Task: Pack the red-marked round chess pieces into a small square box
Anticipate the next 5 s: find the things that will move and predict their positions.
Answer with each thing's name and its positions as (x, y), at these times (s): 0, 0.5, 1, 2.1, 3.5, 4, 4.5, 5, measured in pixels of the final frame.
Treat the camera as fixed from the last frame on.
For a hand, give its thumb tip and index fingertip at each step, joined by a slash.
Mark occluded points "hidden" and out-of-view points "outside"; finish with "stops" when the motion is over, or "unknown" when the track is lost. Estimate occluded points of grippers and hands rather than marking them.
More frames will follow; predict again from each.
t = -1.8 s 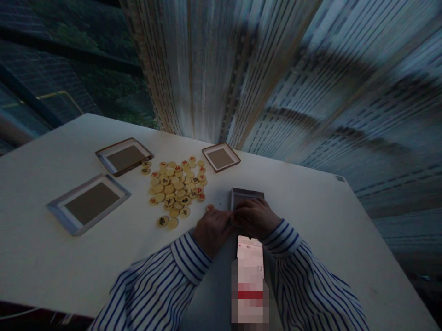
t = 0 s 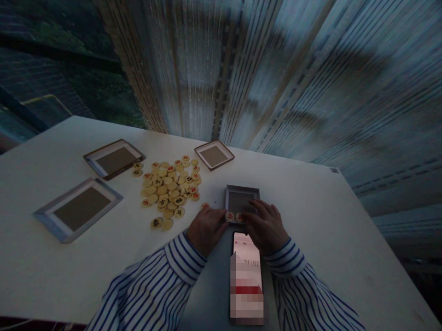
left hand: (227, 221)/(228, 213) (227, 222)/(229, 214) (240, 229)/(236, 214) (243, 226)/(238, 214) (238, 227)/(236, 212) (233, 220)/(232, 208) (218, 230)/(219, 217) (191, 244)/(193, 245)
right hand: (248, 222)/(241, 216) (248, 222)/(241, 215) (258, 223)/(250, 215) (248, 227)/(241, 218) (251, 224)/(246, 214) (270, 217)/(263, 207) (265, 219)/(258, 210) (258, 224)/(252, 219)

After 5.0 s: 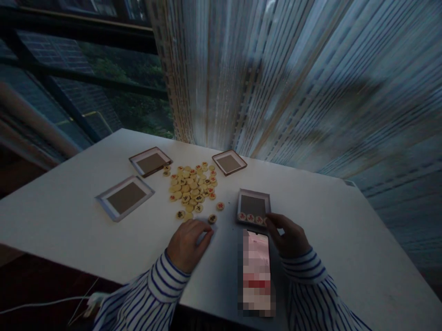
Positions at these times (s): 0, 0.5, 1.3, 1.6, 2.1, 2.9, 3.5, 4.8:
red-marked round chess piece: hidden hidden (174, 198) (174, 199) (174, 198) (172, 199) (161, 201) (159, 206)
left hand: (210, 230)/(211, 233) (184, 223)/(187, 221) (174, 201)/(171, 195) (175, 201)/(173, 195) (174, 201)/(173, 196) (172, 201)/(173, 197) (161, 203)/(161, 199) (156, 209)/(155, 205)
right hand: (268, 221)/(263, 217) (235, 218)/(230, 216) (196, 210)/(195, 206) (184, 200)/(185, 196) (177, 197)/(179, 195) (175, 197)/(173, 194) (175, 201)/(172, 195) (164, 203)/(163, 205)

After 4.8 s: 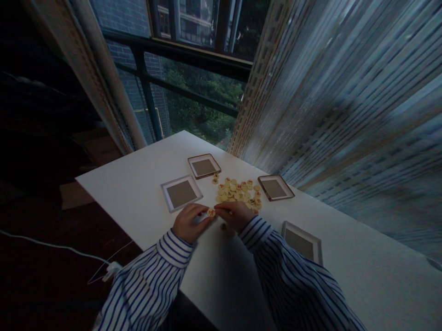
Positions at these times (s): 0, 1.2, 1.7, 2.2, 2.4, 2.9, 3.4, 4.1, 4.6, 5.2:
red-marked round chess piece: (211, 212) (244, 231) (271, 243) (294, 245) (300, 244) hidden hidden hidden hidden hidden
left hand: (212, 216)/(209, 210) (242, 237)/(242, 228) (271, 246)/(265, 236) (298, 250)/(290, 242) (296, 247)/(292, 241) (284, 256)/(283, 244) (282, 258)/(282, 248) stops
right hand: (216, 211)/(212, 211) (248, 240)/(242, 229) (274, 251)/(269, 239) (296, 254)/(294, 248) (305, 252)/(302, 246) (295, 248)/(293, 245) (288, 245)/(288, 247) stops

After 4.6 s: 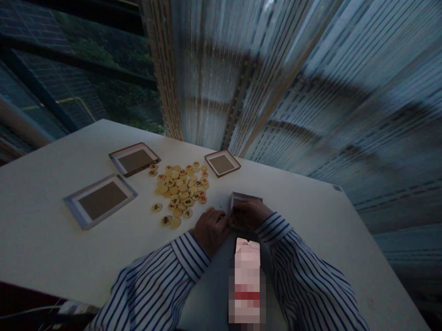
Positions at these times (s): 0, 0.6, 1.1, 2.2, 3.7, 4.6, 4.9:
left hand: (229, 226)/(229, 220) (229, 226)/(228, 220) (229, 226)/(228, 220) (199, 235)/(194, 230) (174, 227)/(173, 220) (163, 204)/(166, 200) (162, 212)/(165, 206)
right hand: (234, 214)/(234, 216) (234, 215)/(235, 217) (234, 213)/(236, 215) (258, 230)/(259, 214) (256, 228)/(253, 220) (222, 215)/(218, 211) (213, 215)/(211, 214)

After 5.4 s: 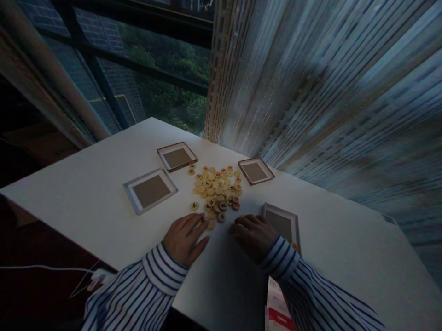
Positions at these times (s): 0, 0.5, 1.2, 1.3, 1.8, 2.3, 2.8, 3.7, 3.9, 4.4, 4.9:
black-marked round chess piece: (211, 224) (202, 225) (199, 224) (198, 225) (196, 225) (190, 221) (199, 222) stops
left hand: (205, 237)/(208, 222) (198, 233)/(202, 222) (196, 230)/(199, 221) (196, 229)/(199, 221) (197, 227)/(199, 220) (189, 224)/(190, 216) (195, 230)/(197, 216) (202, 224)/(205, 214) (202, 225)/(204, 215) (201, 226)/(204, 215) (196, 222)/(198, 213)
right hand: (236, 235)/(231, 231) (210, 228)/(206, 221) (216, 234)/(211, 231) (217, 235)/(213, 233) (209, 233)/(212, 232) (202, 231)/(204, 229) (224, 214)/(222, 209) (231, 212)/(231, 211) (232, 215)/(233, 214) (229, 220)/(230, 218) (211, 226)/(210, 218)

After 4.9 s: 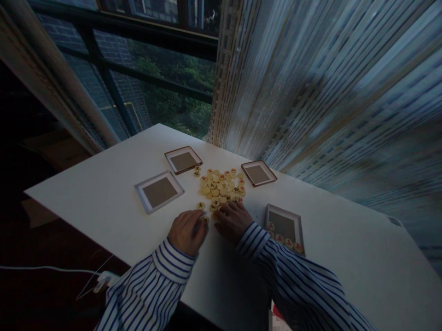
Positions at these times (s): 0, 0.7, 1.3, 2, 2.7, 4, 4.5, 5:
black-marked round chess piece: hidden hidden hidden hidden hidden (207, 201) (207, 203) (196, 219)
left hand: (203, 221)/(204, 213) (201, 220)/(203, 214) (201, 220)/(202, 214) (201, 220)/(203, 215) (208, 219)/(210, 210) (208, 203)/(206, 198) (206, 205)/(205, 200) (203, 224)/(199, 205)
right hand: (217, 225)/(216, 218) (215, 224)/(215, 222) (219, 222)/(214, 217) (216, 225)/(217, 224) (226, 215)/(226, 215) (228, 219)/(228, 218) (227, 219)/(228, 219) (221, 216)/(220, 213)

